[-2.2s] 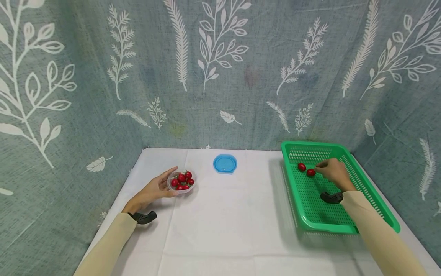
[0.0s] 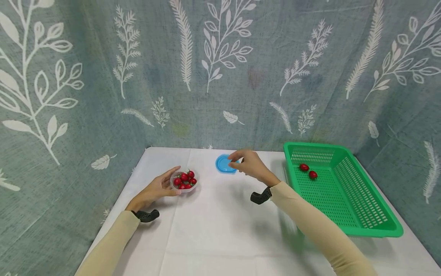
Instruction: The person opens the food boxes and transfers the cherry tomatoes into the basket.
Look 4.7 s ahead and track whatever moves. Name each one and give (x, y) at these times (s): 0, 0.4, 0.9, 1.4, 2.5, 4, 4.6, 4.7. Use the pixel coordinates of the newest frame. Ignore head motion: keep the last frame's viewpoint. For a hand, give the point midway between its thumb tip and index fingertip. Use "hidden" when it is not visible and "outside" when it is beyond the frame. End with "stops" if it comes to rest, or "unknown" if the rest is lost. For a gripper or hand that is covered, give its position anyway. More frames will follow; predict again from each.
small red cherry tomato: (188, 186) (188, 186) (188, 186) (188, 186) hidden (185, 185) (196, 174) (199, 172)
right hand: (220, 162) (204, 168) (189, 177) (181, 184) (174, 187) (174, 187) (185, 175) (188, 173)

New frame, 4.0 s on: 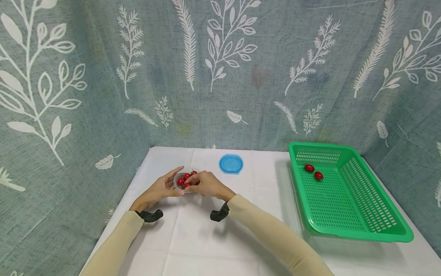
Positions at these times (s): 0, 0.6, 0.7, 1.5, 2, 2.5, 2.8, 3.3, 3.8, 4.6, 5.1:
small red cherry tomato: (188, 185) (199, 174) (202, 172) (231, 165) (252, 159) (269, 157) (280, 157) (298, 157) (312, 161) (326, 166) (328, 168)
right hand: (178, 187) (188, 175) (191, 174) (220, 168) (241, 161) (258, 160) (269, 160) (286, 159) (300, 160) (314, 166) (317, 168)

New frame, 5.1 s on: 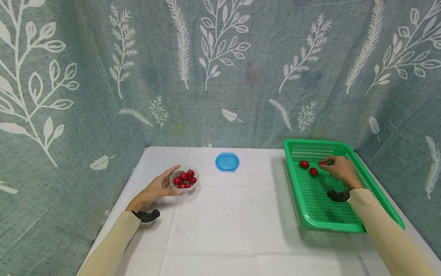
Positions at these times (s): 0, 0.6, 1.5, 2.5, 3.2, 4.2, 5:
right hand: (311, 164) (301, 157) (258, 152) (215, 160) (190, 171) (180, 176) (180, 178)

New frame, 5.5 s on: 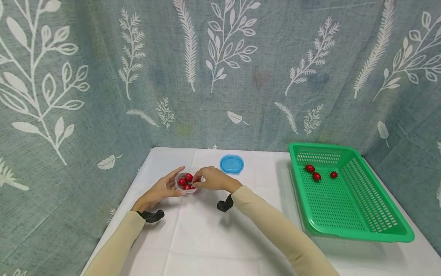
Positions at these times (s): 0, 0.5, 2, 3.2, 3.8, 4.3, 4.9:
red cherry tomato with stem: hidden hidden (213, 168) (255, 162) (276, 162) (289, 164) (303, 164)
right hand: (185, 185) (184, 187) (203, 172) (244, 163) (265, 164) (276, 166) (292, 165)

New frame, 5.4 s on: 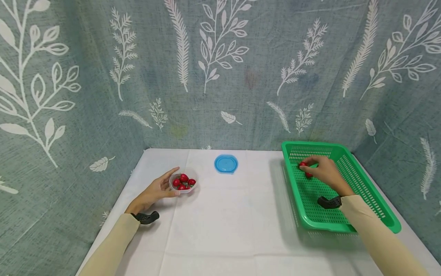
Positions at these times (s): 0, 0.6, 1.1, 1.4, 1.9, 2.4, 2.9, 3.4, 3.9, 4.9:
red cherry tomato with stem: (302, 165) (304, 167) (294, 171) stops
right hand: (291, 166) (293, 169) (293, 167) (288, 162) (266, 156) (239, 155) (215, 161) (193, 170) (180, 178) (175, 181)

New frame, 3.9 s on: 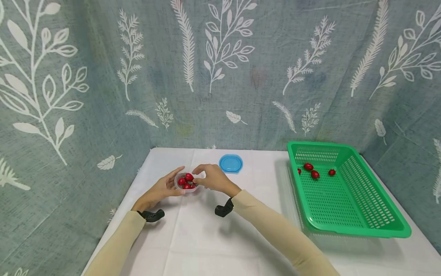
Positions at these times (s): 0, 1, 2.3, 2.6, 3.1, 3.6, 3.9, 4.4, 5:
large red cherry tomato: (189, 177) (187, 180) (188, 182) (191, 178) (199, 169) (211, 162) (219, 160) (236, 158) (257, 156)
right hand: (185, 177) (180, 180) (180, 183) (181, 180) (189, 172) (202, 164) (208, 163) (225, 160) (247, 157)

